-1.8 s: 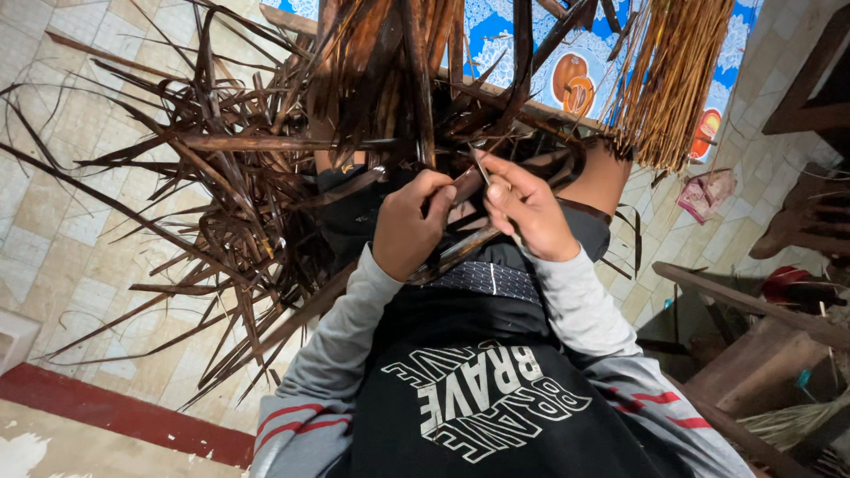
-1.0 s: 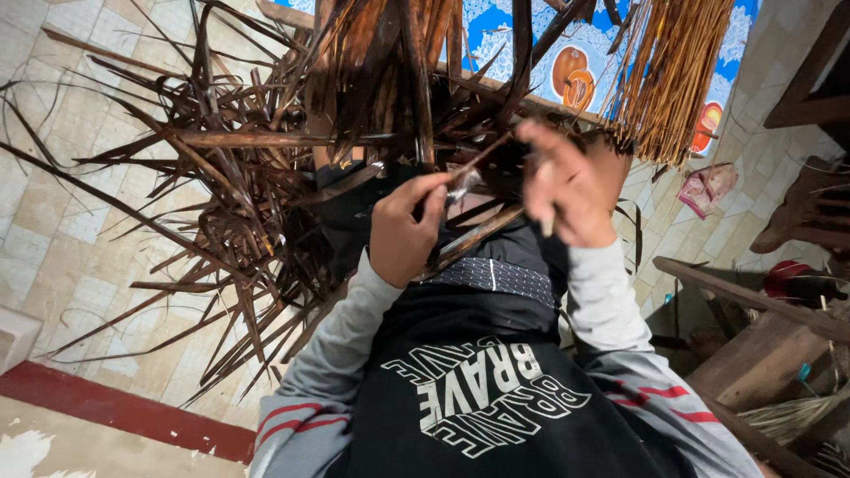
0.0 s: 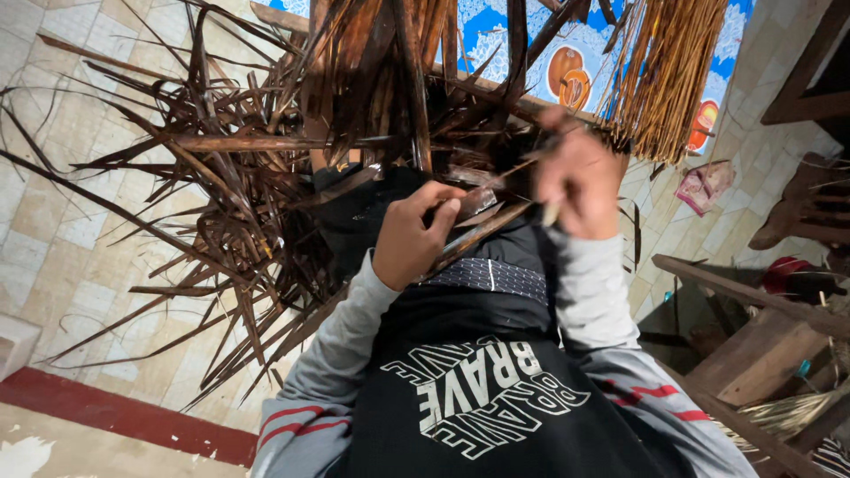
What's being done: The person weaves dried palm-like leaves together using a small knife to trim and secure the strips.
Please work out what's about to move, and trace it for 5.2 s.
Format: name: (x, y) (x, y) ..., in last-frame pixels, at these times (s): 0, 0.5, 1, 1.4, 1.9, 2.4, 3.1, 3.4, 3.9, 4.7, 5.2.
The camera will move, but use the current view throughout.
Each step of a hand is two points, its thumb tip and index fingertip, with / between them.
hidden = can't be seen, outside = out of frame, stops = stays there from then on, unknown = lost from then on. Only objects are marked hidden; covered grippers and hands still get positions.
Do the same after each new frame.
small knife with pale handle: (554, 189) (496, 196) (481, 215) (536, 218) (483, 209) (482, 199) (556, 180) (527, 155) (511, 192) (521, 200) (548, 178)
dried brown palm leaf with thin midrib: (475, 197) (473, 206) (477, 185) (488, 179) (501, 186) (501, 175) (481, 211) (443, 183) (479, 196) (479, 189) (490, 186)
left hand: (457, 202)/(467, 194) (461, 203)/(467, 197) (456, 194)/(453, 174) (452, 201)/(455, 195) (467, 195)/(471, 211) (469, 194)/(472, 210) (457, 232)/(447, 251) (420, 184)/(433, 181) (465, 209)/(469, 207) (463, 211)/(469, 194) (462, 221)/(464, 202)
right hand: (549, 168)/(528, 138) (504, 204)/(487, 173) (489, 227)/(470, 194) (537, 187)/(530, 170) (493, 219)/(480, 202) (488, 209)/(483, 177) (575, 117)/(570, 120) (525, 160)/(529, 113) (511, 179)/(504, 153) (516, 183)/(505, 142) (553, 146)/(537, 118)

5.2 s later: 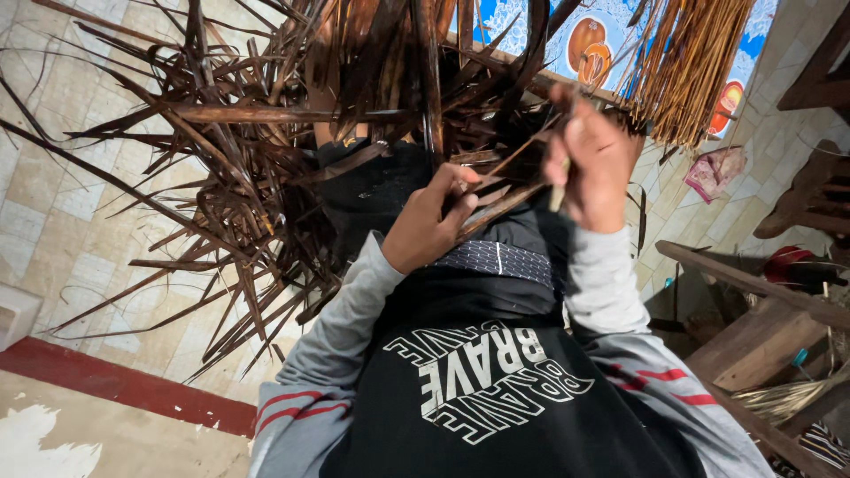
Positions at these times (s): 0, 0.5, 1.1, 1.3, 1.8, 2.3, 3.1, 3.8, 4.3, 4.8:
small knife with pale handle: (564, 157) (585, 136) (515, 157) (574, 154) (524, 157) (549, 187) (553, 171) (498, 189) (486, 187) (479, 193)
dried brown palm leaf with thin midrib: (502, 165) (518, 161) (490, 164) (507, 155) (494, 161) (491, 156) (502, 167) (513, 142) (517, 151) (505, 157)
left hand: (471, 201)/(475, 180) (469, 207)/(476, 191) (476, 192)/(472, 174) (465, 204)/(466, 180) (470, 199)/(472, 175) (469, 192)/(471, 170) (474, 200)/(471, 167) (463, 179)/(467, 174) (476, 169)/(474, 182) (470, 179)/(472, 201)
right hand: (572, 122)/(556, 91) (589, 111)/(572, 87) (515, 169)/(507, 128) (582, 119)/(568, 89) (526, 159)/(519, 125) (555, 151)/(537, 132) (559, 144)/(544, 113) (498, 176)/(481, 143) (490, 190)/(477, 161) (488, 200)/(468, 180)

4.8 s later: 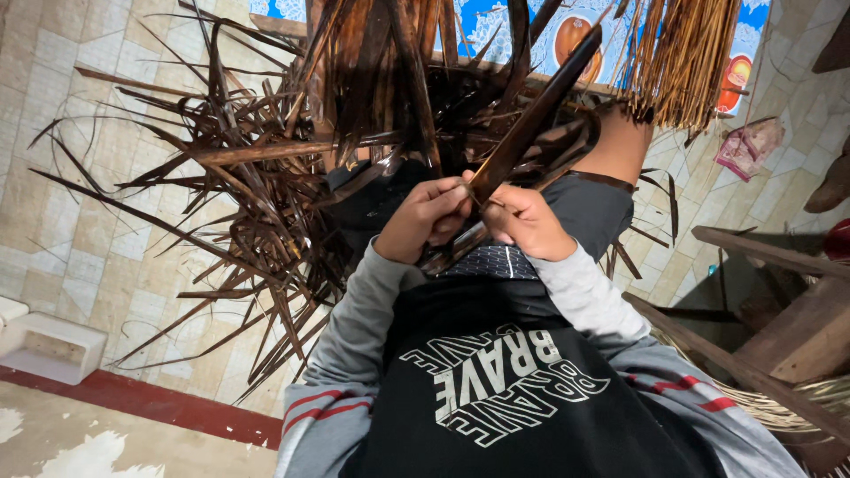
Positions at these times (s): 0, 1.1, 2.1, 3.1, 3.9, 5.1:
small knife with pale handle: (478, 202) (578, 145) (470, 202) (486, 185) (491, 138) (579, 135)
dried brown palm leaf with thin midrib: (498, 165) (505, 167) (471, 176) (476, 188) (467, 186) (476, 181)
left hand: (466, 189)/(471, 210) (458, 220)/(469, 219) (460, 185)/(469, 181) (465, 200)/(474, 193) (450, 211)/(454, 200) (437, 232)/(444, 212)
right hand: (487, 208)/(466, 190) (604, 80)/(588, 55) (475, 215)/(461, 170) (491, 196)/(480, 153) (498, 157)/(488, 123) (554, 90)/(546, 101)

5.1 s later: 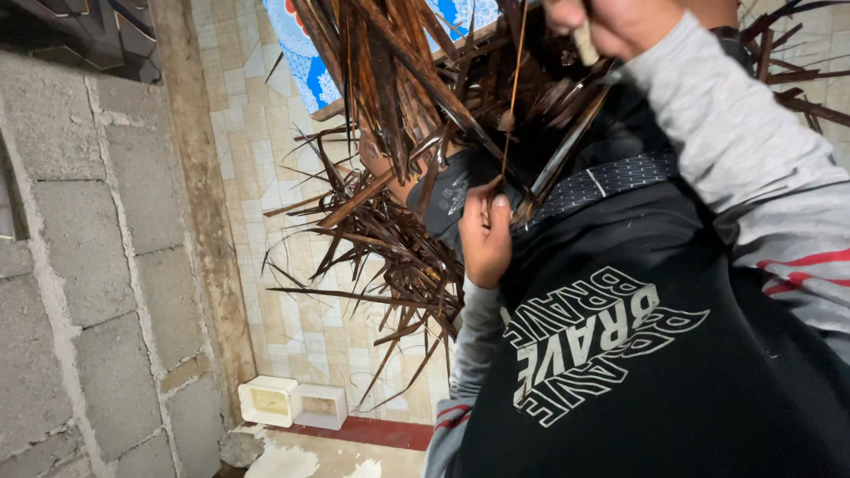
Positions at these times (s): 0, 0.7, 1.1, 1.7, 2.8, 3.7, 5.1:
small knife with pale handle: (582, 33) (574, 41) (515, 91) (516, 88) (507, 77) (473, 115) hidden
dried brown palm leaf with thin midrib: (509, 133) (502, 128) (477, 129) (401, 120) (483, 111) (476, 97) (515, 107)
left hand: (499, 194)/(498, 174) (503, 184)/(504, 169) (473, 154)/(480, 144) (389, 145)/(368, 148) (480, 151)/(487, 149) (471, 144)/(470, 133) (495, 178)/(501, 170)
right hand: (529, 14)/(532, 27) outside/(551, 2) (509, 85)/(477, 82) (515, 57)/(466, 76) (521, 92)/(490, 96) (475, 136)/(461, 103) outside

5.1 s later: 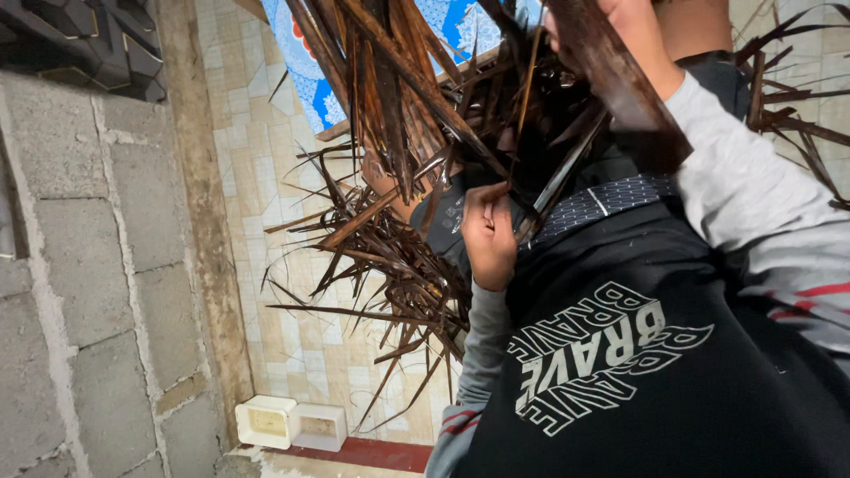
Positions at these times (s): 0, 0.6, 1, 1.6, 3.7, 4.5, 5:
small knife with pale handle: hidden hidden hidden (607, 89) hidden (499, 86) (501, 76)
dried brown palm leaf with thin midrib: (519, 126) (520, 132) (518, 135) (442, 148) (445, 162) (493, 135) (499, 133)
left hand: (500, 195)/(506, 187) (504, 195)/(508, 179) (498, 198)/(502, 181) (448, 197)/(443, 175) (452, 214)/(454, 205) (487, 167)/(492, 165) (490, 169)/(493, 164)
right hand: (549, 20)/(555, 19) (525, 30)/(560, 35) (552, 7)/(569, 50) (561, 42)/(546, 48) unknown

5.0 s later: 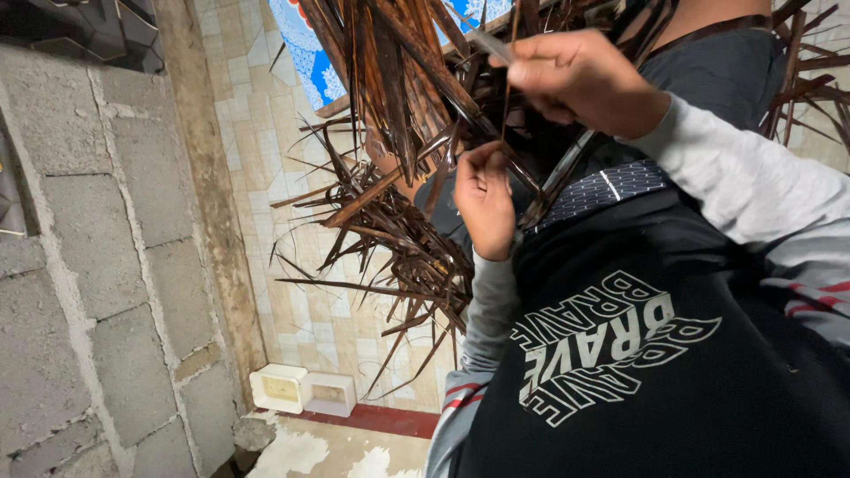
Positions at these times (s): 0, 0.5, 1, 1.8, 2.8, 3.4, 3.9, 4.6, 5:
small knife with pale handle: (507, 56) (529, 13) (506, 71) (542, 34) (543, 46) (498, 64) (542, 8) (525, 39) (516, 56)
dried brown palm leaf with thin midrib: (505, 117) (516, 113) (509, 120) (516, 117) (508, 113) (507, 116) (522, 107) (532, 107) (524, 109)
left hand: (495, 155)/(498, 149) (501, 170)/(502, 158) (503, 159)/(506, 153) (502, 170)/(507, 167) (496, 164)/(501, 152) (500, 158)/(502, 150) (501, 167)/(507, 156) (508, 168)/(516, 159) (509, 161)/(517, 155)
right hand: (509, 80)/(492, 80) (530, 40)/(512, 41) (508, 90)/(531, 117) (532, 45)/(509, 45) (526, 43)/(499, 35) (511, 90)/(490, 74) (536, 13)/(522, 31) (553, 3)/(541, 22) (522, 75)/(525, 89)

